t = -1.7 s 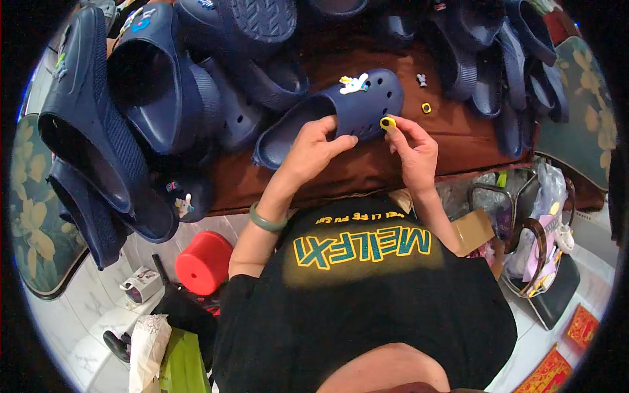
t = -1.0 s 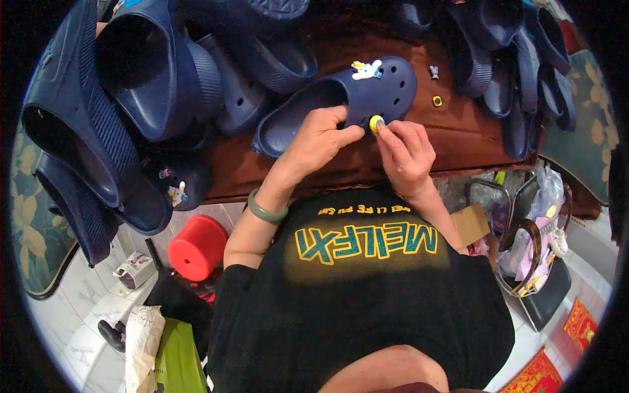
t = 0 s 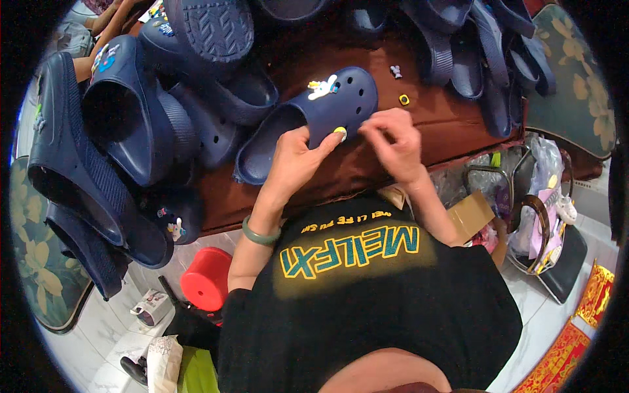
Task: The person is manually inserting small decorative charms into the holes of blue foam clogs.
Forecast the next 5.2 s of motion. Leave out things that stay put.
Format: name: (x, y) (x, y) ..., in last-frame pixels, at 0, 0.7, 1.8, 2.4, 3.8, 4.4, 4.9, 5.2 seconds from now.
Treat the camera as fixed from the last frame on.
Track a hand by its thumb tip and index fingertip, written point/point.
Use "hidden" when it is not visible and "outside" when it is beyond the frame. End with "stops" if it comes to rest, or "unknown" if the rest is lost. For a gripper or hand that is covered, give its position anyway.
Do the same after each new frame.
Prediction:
square yellow charm: (404, 99) (367, 108) (358, 107) (359, 106) (369, 103) (360, 105) (358, 104) (362, 110)
left hand: (338, 135)/(328, 136) (339, 134)/(328, 134) (345, 135)/(332, 135) (342, 136)/(329, 128) (346, 134)/(331, 138) (348, 137)/(328, 144) (351, 136)/(327, 144) (348, 141)/(326, 148)
right hand: (368, 128)/(372, 124) (367, 116)/(373, 106) (357, 114)/(358, 104) (359, 112)/(362, 101) (373, 111)/(374, 103) (364, 132)/(363, 110) (365, 122)/(359, 107) (369, 117)/(368, 111)

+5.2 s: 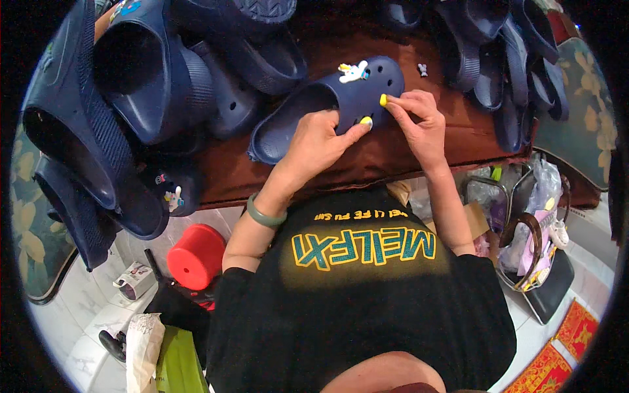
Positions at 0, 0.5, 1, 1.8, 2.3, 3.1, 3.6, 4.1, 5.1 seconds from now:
navy clog with white rabbit charm: (328, 107) (332, 114) (331, 112) (326, 114) (331, 117) (332, 111) outside hidden hidden
round yellow charm: (366, 122) (364, 135) (363, 131) (361, 132) (367, 135) (360, 135) outside hidden hidden
square yellow charm: (383, 100) (379, 110) (385, 110) (383, 111) (388, 114) (382, 115) outside hidden hidden
small grey rabbit charm: (423, 70) (423, 70) (423, 70) (390, 77) (380, 79) (380, 83) hidden hidden hidden
left hand: (366, 128)/(341, 133) (363, 142)/(333, 145) (361, 136)/(346, 133) (361, 136)/(349, 130) (367, 140)/(352, 137) (359, 140)/(349, 135) outside unknown
right hand: (389, 109)/(389, 102) (377, 111)/(401, 77) (393, 110)/(405, 85) (395, 82)/(398, 73) (398, 99)/(388, 84) (400, 100)/(403, 81) (405, 97)/(400, 84) (384, 97)/(380, 89) (378, 99)/(374, 93)

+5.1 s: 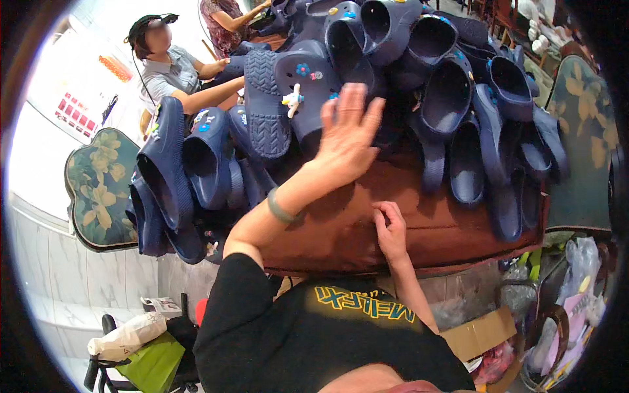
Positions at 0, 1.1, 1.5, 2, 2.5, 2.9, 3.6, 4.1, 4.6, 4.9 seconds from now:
navy clog with flower and white charms: (307, 93) (313, 57) (321, 55) stops
navy foam clog: (509, 86) (509, 86) (509, 86) (512, 85) (502, 109) (374, 217) (334, 220) (335, 220) (333, 224) (334, 218)
blue flower charm: hidden hidden hidden hidden (513, 56) (395, 167) (370, 184) hidden hidden hidden
blue flower charm: hidden hidden hidden hidden (503, 61) (375, 180) (347, 191) (350, 190) (372, 173) (385, 163)
small round pink and white charm: hidden hidden hidden hidden (534, 75) (411, 191) (374, 209) stops
blue Alice banner charm: hidden hidden hidden hidden (531, 89) (395, 214) (355, 228) stops
left hand: (369, 146)/(377, 99) (299, 45)/(275, 22) (339, 24)/outside (519, 116)/(517, 87) (463, 171)/(477, 153) (316, 270)/(323, 265) (348, 217)/(357, 203) (352, 220)/(358, 202) (351, 221)/(354, 202) (351, 215)/(363, 206)
right hand: (376, 211)/(373, 205) (380, 212)/(378, 207) (378, 211)/(377, 206) (374, 212)/(371, 207) (381, 210)/(379, 204) (438, 202)/(416, 183) (368, 199)/(363, 177) (362, 173)/(362, 173) (344, 184)/(346, 182) (383, 154)/(376, 157)

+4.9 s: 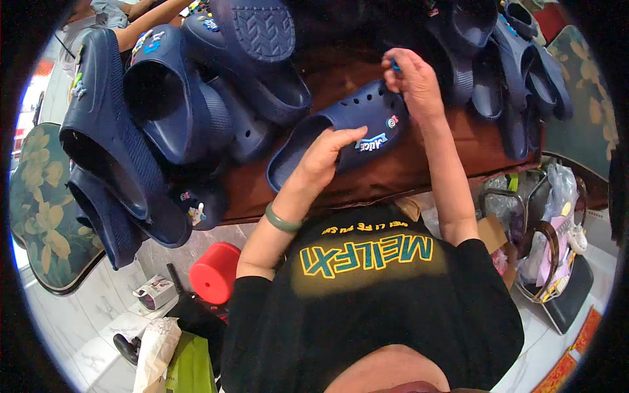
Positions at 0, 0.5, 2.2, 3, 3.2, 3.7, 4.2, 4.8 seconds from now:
navy foam clog: (339, 135) (339, 133) (338, 129) (337, 127) stops
blue flower charm: (395, 66) (410, 117) hidden hidden hidden (418, 108) (424, 114) (424, 114)
small round pink and white charm: (392, 122) (391, 124) hidden (366, 166) stops
blue Alice banner charm: (371, 142) (368, 146) (369, 140) (382, 104) (412, 95) (425, 100) (463, 103) (423, 100)
left hand: (364, 130)/(374, 117) (347, 108)/(366, 110) (346, 132)/(349, 119) (342, 128)/(342, 123) (346, 119)/(349, 118) (350, 168)/(344, 157) (393, 167)/(408, 158) (327, 142)/(324, 139)
right hand: (394, 56)/(382, 58) (377, 120)/(403, 103) (371, 149)/(377, 117) (386, 107)/(382, 105) (423, 85)/(417, 85) (422, 99)/(424, 95) (472, 105)/(456, 97) (427, 99)/(424, 96)

